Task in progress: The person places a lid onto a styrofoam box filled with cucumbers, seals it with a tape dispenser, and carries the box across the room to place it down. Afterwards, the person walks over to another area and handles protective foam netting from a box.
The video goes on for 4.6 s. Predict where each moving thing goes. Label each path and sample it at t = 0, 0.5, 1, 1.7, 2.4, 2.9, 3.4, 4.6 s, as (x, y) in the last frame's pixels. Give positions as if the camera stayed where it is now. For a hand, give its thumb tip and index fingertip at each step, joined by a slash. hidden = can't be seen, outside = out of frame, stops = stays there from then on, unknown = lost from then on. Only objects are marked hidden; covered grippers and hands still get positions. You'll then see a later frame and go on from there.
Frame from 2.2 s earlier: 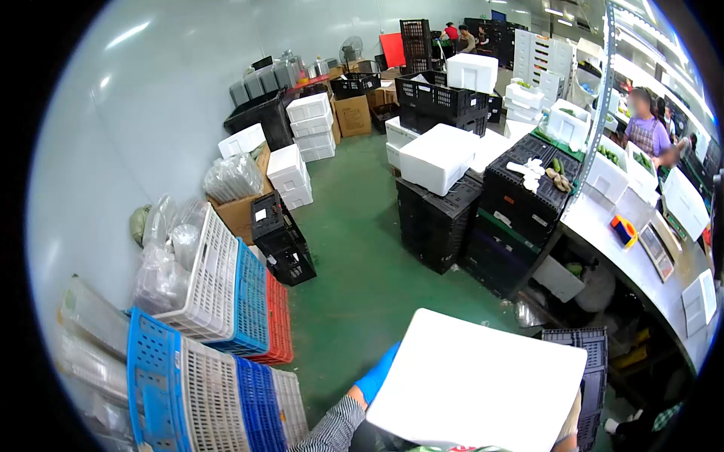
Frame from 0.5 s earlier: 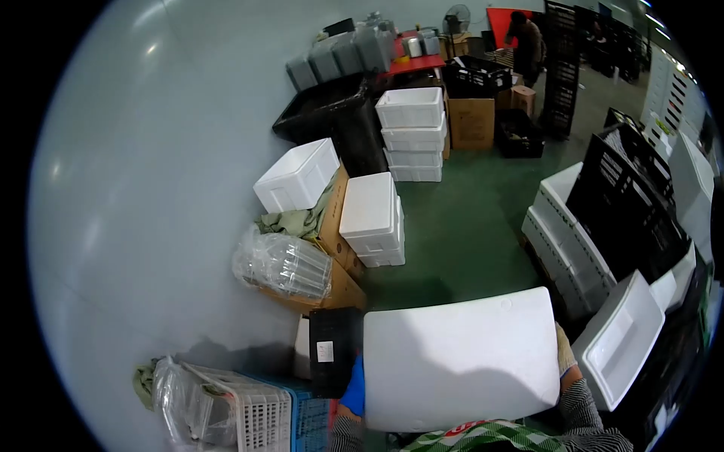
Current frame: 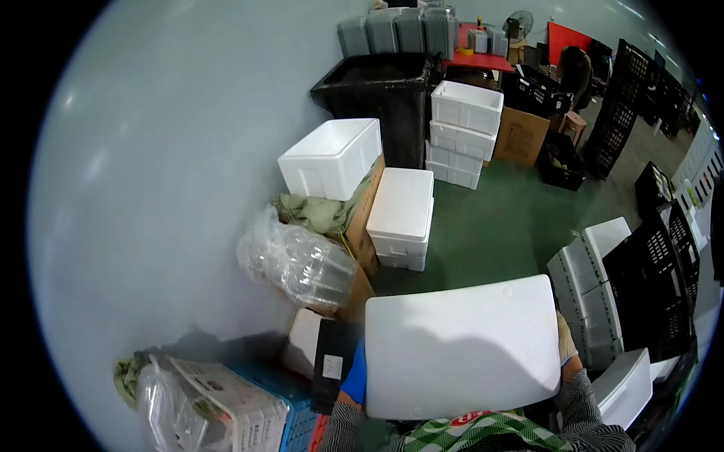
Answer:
white styrofoam box with lid: (462, 348) (455, 285) (511, 188) (532, 150) (550, 121) (543, 114) (541, 129) (529, 143)
left hand: (375, 339)/(384, 336) (375, 285)/(384, 283) (446, 182)/(450, 186) (496, 123)/(501, 130) (522, 103)/(524, 110) (513, 103)/(516, 109) (519, 119)/(521, 124) (519, 95)/(511, 89)
right hand: (555, 314)/(543, 311) (513, 249)/(509, 251) (550, 179)/(540, 190) (587, 175)/(580, 178) (591, 141)/(586, 147) (577, 125)/(573, 131) (568, 141)/(563, 145) (566, 142)/(567, 150)

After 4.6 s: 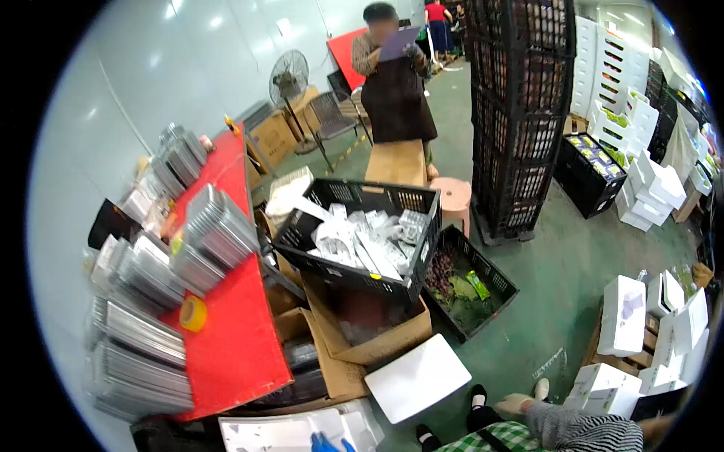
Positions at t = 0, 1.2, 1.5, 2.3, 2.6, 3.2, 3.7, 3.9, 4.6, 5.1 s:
left hand: (348, 441)/(322, 434) outside unknown
right hand: (497, 405)/(502, 404) outside/(450, 448) (468, 446)/(473, 442) (500, 449)/(503, 446) (514, 449)/(515, 446) (570, 428)/(564, 431) (574, 429)/(569, 431) (571, 418)/(567, 421) (554, 435)/(549, 437) outside

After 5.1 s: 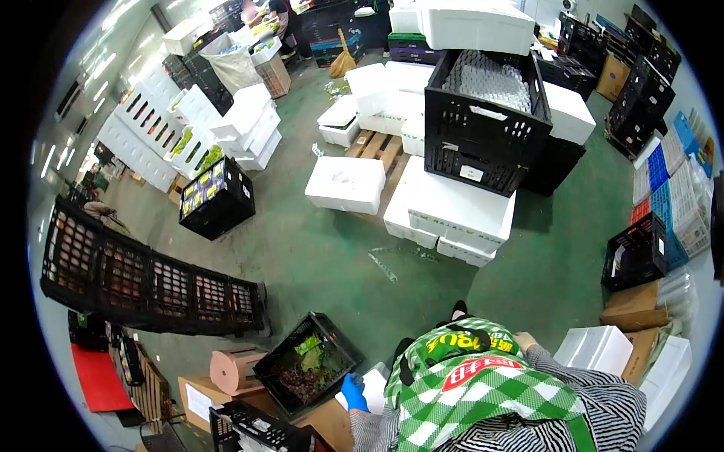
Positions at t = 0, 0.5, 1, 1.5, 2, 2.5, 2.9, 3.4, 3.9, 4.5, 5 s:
open empty styrofoam box with paper scraps: (345, 184) (345, 184) (345, 184) (345, 184) (345, 184) (345, 184) (345, 184) (346, 183) (341, 180) (364, 71) (370, 73)
left hand: (348, 375)/(355, 374) (381, 380)/(388, 380) (369, 347)/(372, 351) (308, 294)/(315, 298) (292, 262)/(292, 266) (273, 210)/(276, 215) (265, 208)/(264, 211) (278, 210)/(280, 213) (285, 189)/(285, 192) (278, 171)/(278, 174) (289, 175)/(285, 177)
right hand: (509, 337)/(512, 338) (510, 274)/(509, 280) (497, 269)/(498, 276) (441, 257)/(443, 262) (393, 220)/(401, 226) (331, 138)/(337, 144) (364, 180)/(370, 187) (366, 179)/(380, 177) (360, 173)/(365, 179) (350, 87)/(359, 90) (326, 310)/(326, 316)

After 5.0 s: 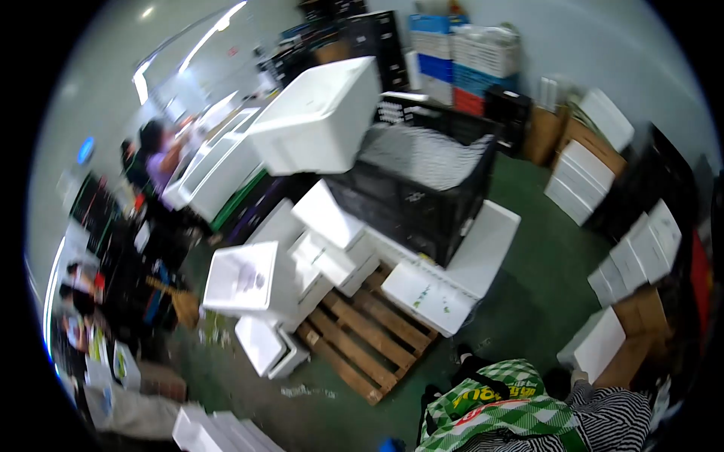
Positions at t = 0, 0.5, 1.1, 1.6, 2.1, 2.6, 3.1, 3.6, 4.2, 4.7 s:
left hand: (389, 431)/(395, 435) (445, 345)/(444, 350) (512, 254)/(506, 264) (507, 187)/(509, 193) (484, 128)/(488, 131) (449, 115)/(448, 119) (420, 92)/(421, 94) (390, 96)/(391, 96) (353, 78)/(355, 80) (337, 71)/(337, 74)
right hand: (569, 377)/(570, 378) (593, 324)/(591, 326) (595, 250)/(593, 256) (589, 188)/(590, 192) (523, 104)/(524, 109) (508, 110)/(510, 114) (459, 80)/(461, 83) (413, 62)/(415, 66) (392, 65)/(395, 68) (358, 52)/(358, 54)

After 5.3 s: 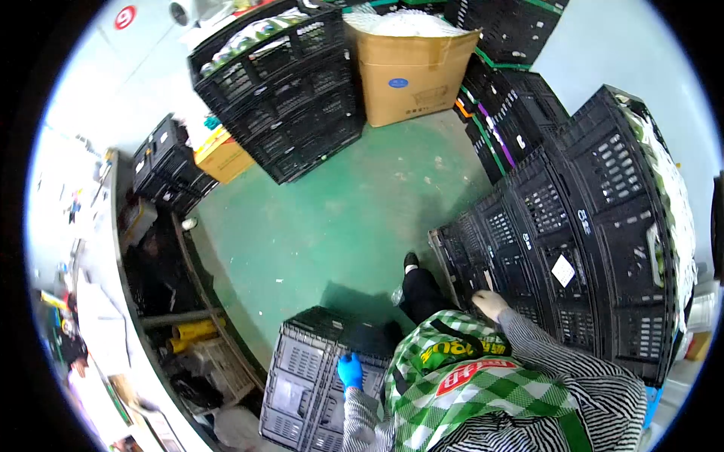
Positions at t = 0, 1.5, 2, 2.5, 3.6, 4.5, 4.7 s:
folded green plastic crate: hidden (551, 193) (551, 193) (548, 195) (570, 235) (574, 217) (576, 190)
left hand: (354, 353)/(353, 354) (378, 105)/(380, 111) (437, 80)/(436, 87) (486, 76)/(484, 82) (536, 102)/(531, 106) (507, 74)/(501, 77) (488, 48)/(486, 48)
right hand: (475, 300)/(476, 299) (505, 145)/(503, 156) (548, 125)/(558, 135) (567, 148)/(577, 155) (594, 191)/(605, 205) (579, 166)/(585, 178) (576, 136)/(585, 145)

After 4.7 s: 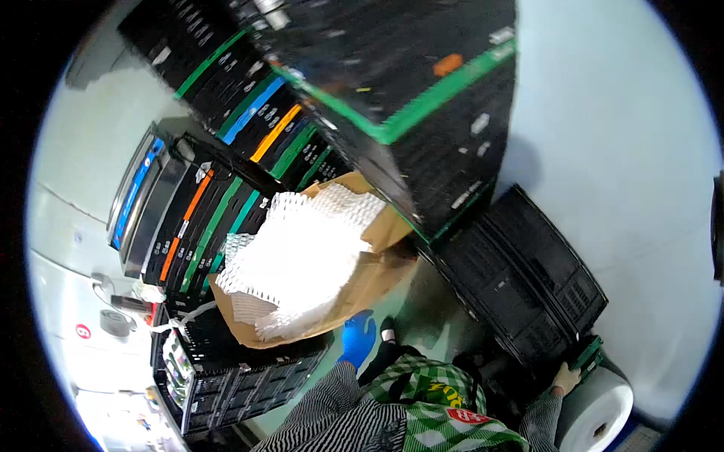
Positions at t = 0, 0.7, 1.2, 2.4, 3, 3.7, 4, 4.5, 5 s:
white foam netting sheets: (300, 262) (300, 262) (300, 262) (300, 258) (301, 260) (295, 278) (297, 273) (301, 285) (299, 271)
left hand: (373, 321)/(373, 314) (150, 238)/(136, 232) (139, 215)/(134, 215) (129, 247)/(133, 247) (127, 260)/(133, 259) (112, 266)/(119, 262) (113, 266)/(117, 261) (124, 253)/(121, 256) (125, 241)/(122, 241)
right hand: (568, 363)/(582, 369) (403, 258)/(419, 248) (388, 265)/(394, 255) (317, 201)/(317, 196) (321, 200)/(325, 194) (310, 230)/(310, 218) (313, 220)/(319, 215) (305, 228)/(308, 224) (300, 213)/(302, 211)

